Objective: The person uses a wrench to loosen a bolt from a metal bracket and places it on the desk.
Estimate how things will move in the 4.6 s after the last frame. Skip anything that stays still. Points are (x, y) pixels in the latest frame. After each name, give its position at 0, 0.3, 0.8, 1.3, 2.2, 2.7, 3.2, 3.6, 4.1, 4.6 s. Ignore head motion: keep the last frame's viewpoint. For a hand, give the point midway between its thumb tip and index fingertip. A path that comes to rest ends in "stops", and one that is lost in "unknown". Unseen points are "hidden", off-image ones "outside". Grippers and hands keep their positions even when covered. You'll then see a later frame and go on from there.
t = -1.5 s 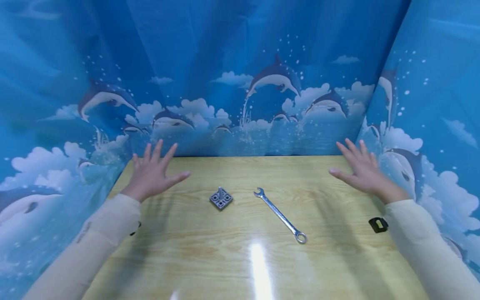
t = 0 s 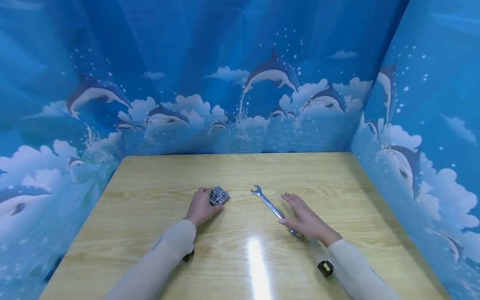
square metal bracket with bolt: (219, 196) (219, 196) (219, 193) (222, 187) (223, 192) (223, 191) (222, 189) (223, 188) (233, 193) (231, 194)
silver combination wrench: (277, 212) (277, 212) (277, 212) (277, 211) (275, 212) (274, 209) (273, 201) (268, 203) (258, 198) (262, 199)
left hand: (217, 197) (216, 198) (218, 195) (220, 191) (219, 192) (217, 190) (218, 190) (219, 188) (228, 193) (226, 197)

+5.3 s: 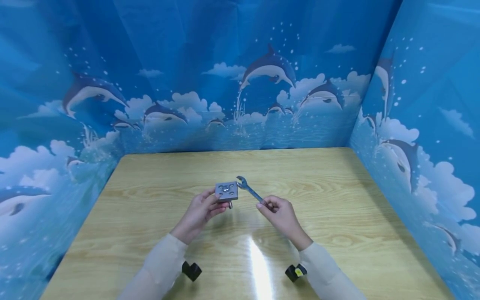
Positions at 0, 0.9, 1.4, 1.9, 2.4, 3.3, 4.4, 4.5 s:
square metal bracket with bolt: (227, 191) (213, 183) (209, 182) (208, 181) (213, 185) (221, 189) (226, 194) (225, 196)
silver combination wrench: (263, 202) (265, 203) (265, 203) (265, 204) (265, 202) (255, 203) (254, 208) (255, 209)
left hand: (218, 192) (216, 189) (209, 182) (207, 180) (211, 184) (221, 189) (224, 192) (224, 194)

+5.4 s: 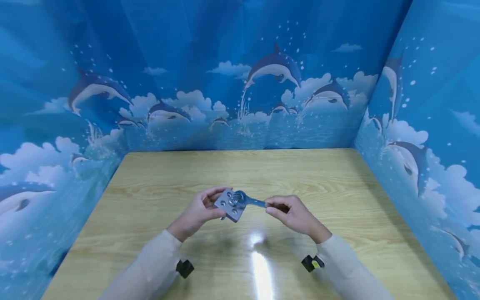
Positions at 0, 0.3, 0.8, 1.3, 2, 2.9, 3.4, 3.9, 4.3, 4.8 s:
square metal bracket with bolt: (230, 204) (229, 195) (231, 196) (229, 195) (233, 200) (237, 224) (238, 230) (231, 197) stops
silver combination wrench: (265, 204) (270, 202) (265, 208) (262, 210) (264, 209) (265, 217) (265, 218) (271, 205) (261, 208) (259, 210)
left hand: (230, 200) (225, 193) (229, 196) (228, 196) (230, 199) (238, 214) (238, 222) (227, 196) stops
right hand: (265, 211) (268, 207) (263, 212) (259, 215) (262, 215) (264, 220) (264, 221) (269, 208) (259, 213) (257, 215)

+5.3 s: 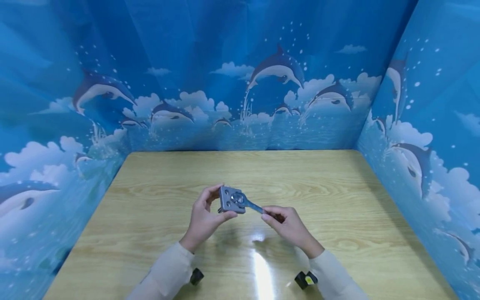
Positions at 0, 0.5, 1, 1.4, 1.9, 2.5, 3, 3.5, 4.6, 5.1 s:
square metal bracket with bolt: (232, 200) (234, 203) (237, 209) (238, 211) (246, 235) (238, 210) (235, 200) (236, 201) (238, 214) (239, 223)
silver combination wrench: (263, 211) (264, 213) (265, 215) (265, 217) (268, 218) (274, 205) (268, 210) (262, 214) (265, 216) (267, 212)
left hand: (229, 199) (231, 202) (235, 205) (236, 208) (246, 225) (234, 207) (231, 200) (234, 202) (234, 211) (237, 213)
right hand: (261, 216) (263, 217) (263, 219) (263, 221) (267, 222) (272, 210) (264, 215) (258, 218) (261, 221) (264, 218)

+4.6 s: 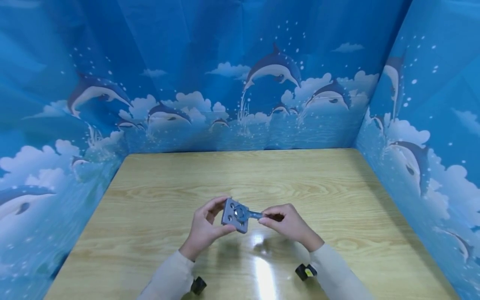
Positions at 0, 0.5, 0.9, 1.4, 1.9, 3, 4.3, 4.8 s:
square metal bracket with bolt: (235, 215) (237, 224) (235, 213) (233, 200) stops
silver combination wrench: (263, 217) (264, 213) (266, 209) (266, 207) (262, 211) (260, 214) stops
left hand: (232, 212) (234, 215) (232, 209) (231, 201) (233, 202) (230, 200) (231, 202) (233, 204)
right hand: (259, 222) (262, 219) (263, 215) (263, 213) (257, 217) (256, 220) (260, 221) (255, 222)

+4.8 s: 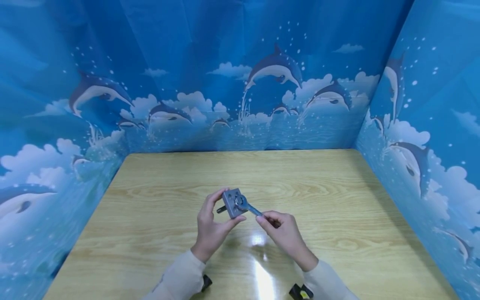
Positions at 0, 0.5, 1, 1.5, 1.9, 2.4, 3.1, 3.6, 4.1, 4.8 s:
square metal bracket with bolt: (234, 203) (237, 208) (241, 226) (244, 227) (239, 210) (236, 199) (234, 199) (232, 200) (232, 201) (235, 207)
silver combination wrench: (260, 215) (261, 216) (265, 218) (268, 217) (272, 206) (267, 208) (259, 214) (256, 214) (253, 217) (257, 218)
left hand: (234, 203) (235, 206) (240, 218) (243, 218) (236, 206) (236, 200) (235, 200) (233, 201) stops
right hand: (256, 221) (258, 221) (263, 223) (265, 222) (270, 210) (264, 214) (256, 219) (252, 220) (250, 222) (255, 222)

